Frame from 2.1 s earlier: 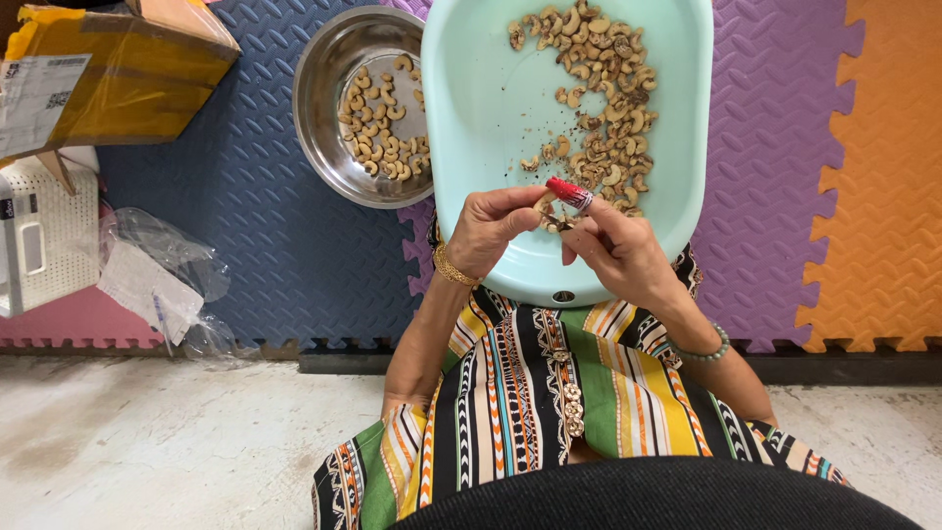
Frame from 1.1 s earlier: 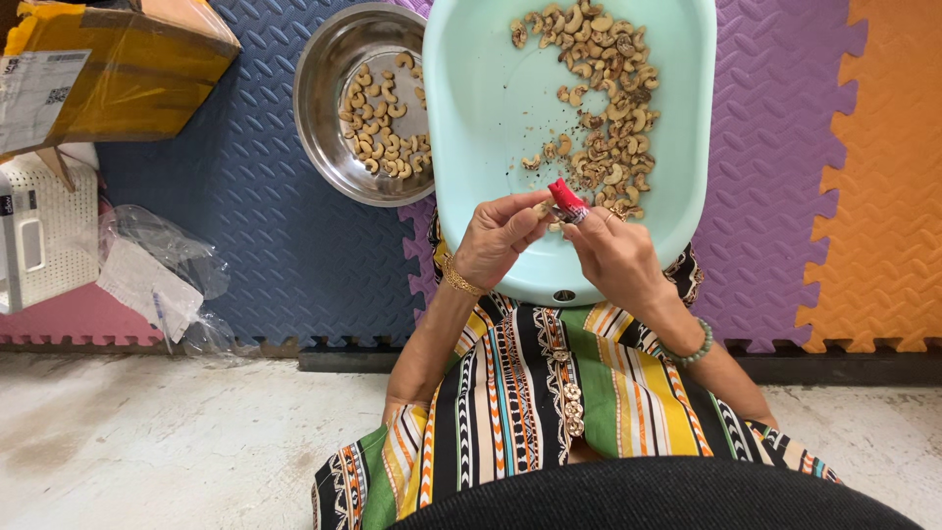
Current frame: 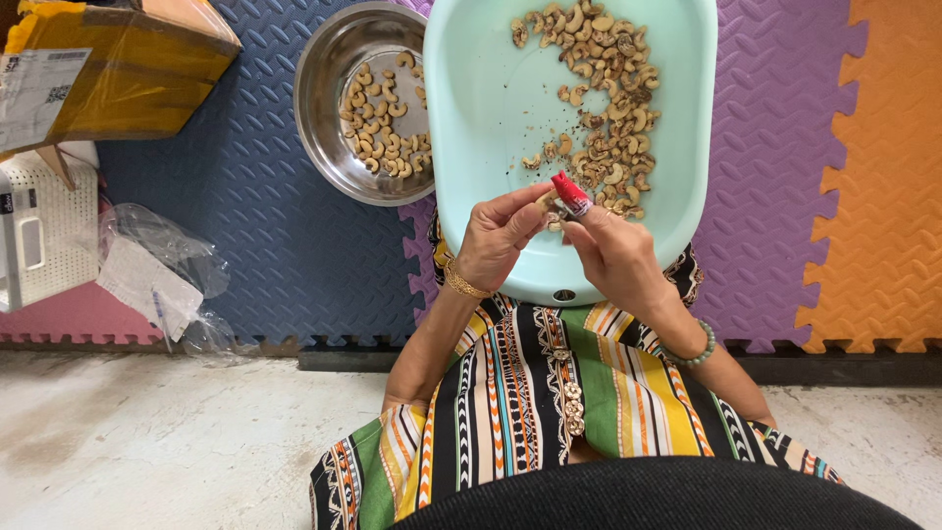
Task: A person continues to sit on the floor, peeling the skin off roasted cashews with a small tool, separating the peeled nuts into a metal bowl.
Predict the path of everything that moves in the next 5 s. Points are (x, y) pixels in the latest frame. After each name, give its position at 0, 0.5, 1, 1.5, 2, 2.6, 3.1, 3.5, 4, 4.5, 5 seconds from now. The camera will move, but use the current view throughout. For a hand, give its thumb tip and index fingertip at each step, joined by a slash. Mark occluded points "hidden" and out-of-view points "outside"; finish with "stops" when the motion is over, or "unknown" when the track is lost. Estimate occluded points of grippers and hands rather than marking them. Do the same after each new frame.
small metal peeling knife: (564, 213) (565, 214) (562, 219) (567, 217) (605, 182) (611, 181) (604, 189) (593, 205) (588, 201) (596, 206) (588, 200)
cashew nut: hidden hidden hidden hidden hidden hidden (576, 171) (573, 190) stops
left hand: (538, 207)/(547, 184) (533, 199)/(548, 189) (540, 207)/(544, 193) (540, 213)/(531, 202) (417, 167)/(397, 147) (578, 151)/(578, 143) (576, 175)/(585, 165) (575, 206)/(582, 175) (572, 204)/(563, 176) stops
right hand: (565, 228)/(560, 205) (573, 224)/(563, 186) (572, 227)/(561, 192) (580, 224)/(567, 217) (605, 198)/(598, 192) (614, 191)/(605, 180) (608, 201)/(600, 178) (599, 217)/(593, 178) stops

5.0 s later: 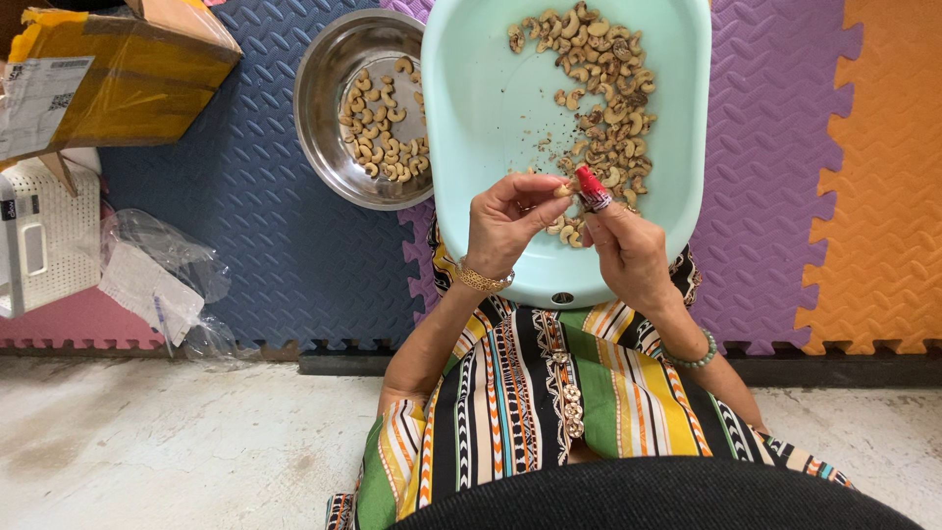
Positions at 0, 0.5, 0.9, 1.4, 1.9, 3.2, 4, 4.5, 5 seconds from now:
small metal peeling knife: (583, 203) (583, 211) (581, 220) (574, 219) (572, 217) (613, 199) (608, 192) (588, 209) (576, 227)
left hand: (568, 205)/(559, 182) (555, 200)/(559, 177) (547, 204)/(556, 190) (544, 205)/(552, 190) (549, 208)/(559, 189) (518, 191)/(518, 172) (567, 170)/(578, 157) (568, 201)/(575, 174) (551, 206)/(555, 186)
right hand: (592, 214)/(583, 184) (591, 222)/(579, 189) (589, 228)/(575, 198) (582, 228)/(570, 194) (586, 225)/(573, 221) (625, 195)/(611, 170) (617, 194)/(606, 170) (597, 221)/(583, 206) (590, 237)/(573, 218)

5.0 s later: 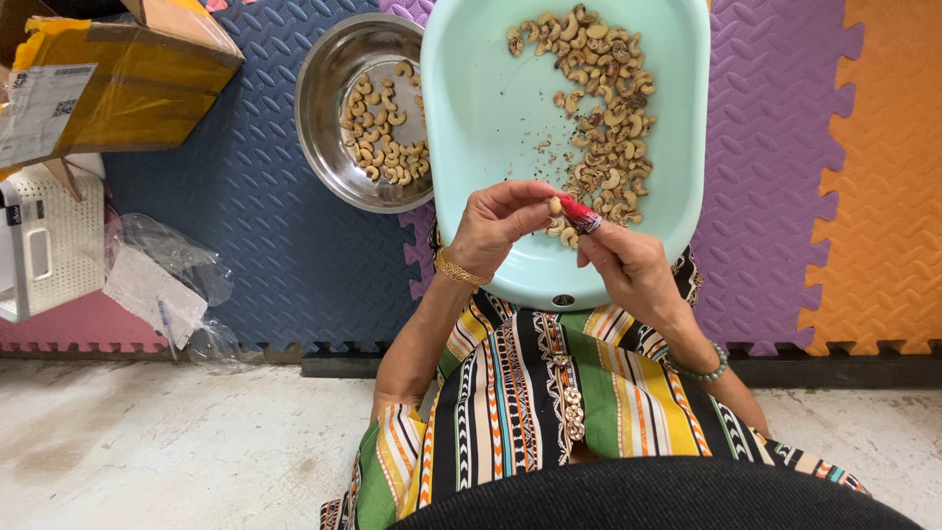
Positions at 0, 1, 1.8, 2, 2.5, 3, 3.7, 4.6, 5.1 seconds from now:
right hand: (587, 238)/(571, 220) (580, 225)/(565, 202) (579, 229)/(567, 203) (574, 231)/(562, 205) (579, 230)/(565, 218) (575, 229)/(565, 203) stops

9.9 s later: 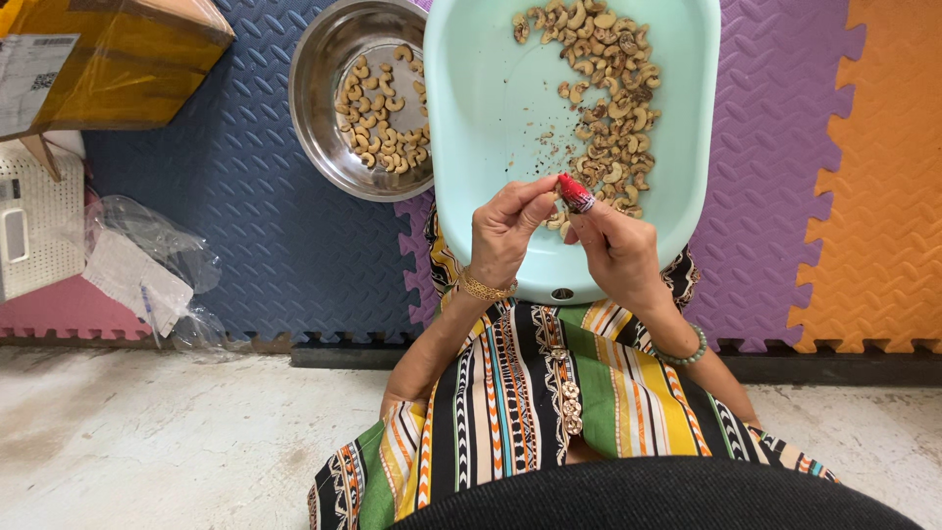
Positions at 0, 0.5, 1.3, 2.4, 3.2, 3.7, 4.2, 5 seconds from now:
left hand: (548, 197)/(553, 175) (541, 191)/(550, 175) (544, 189)/(548, 173) (540, 183)/(552, 177) (533, 178)/(544, 169) (546, 194)/(555, 187) (539, 198)/(552, 189) (539, 201)/(550, 191)

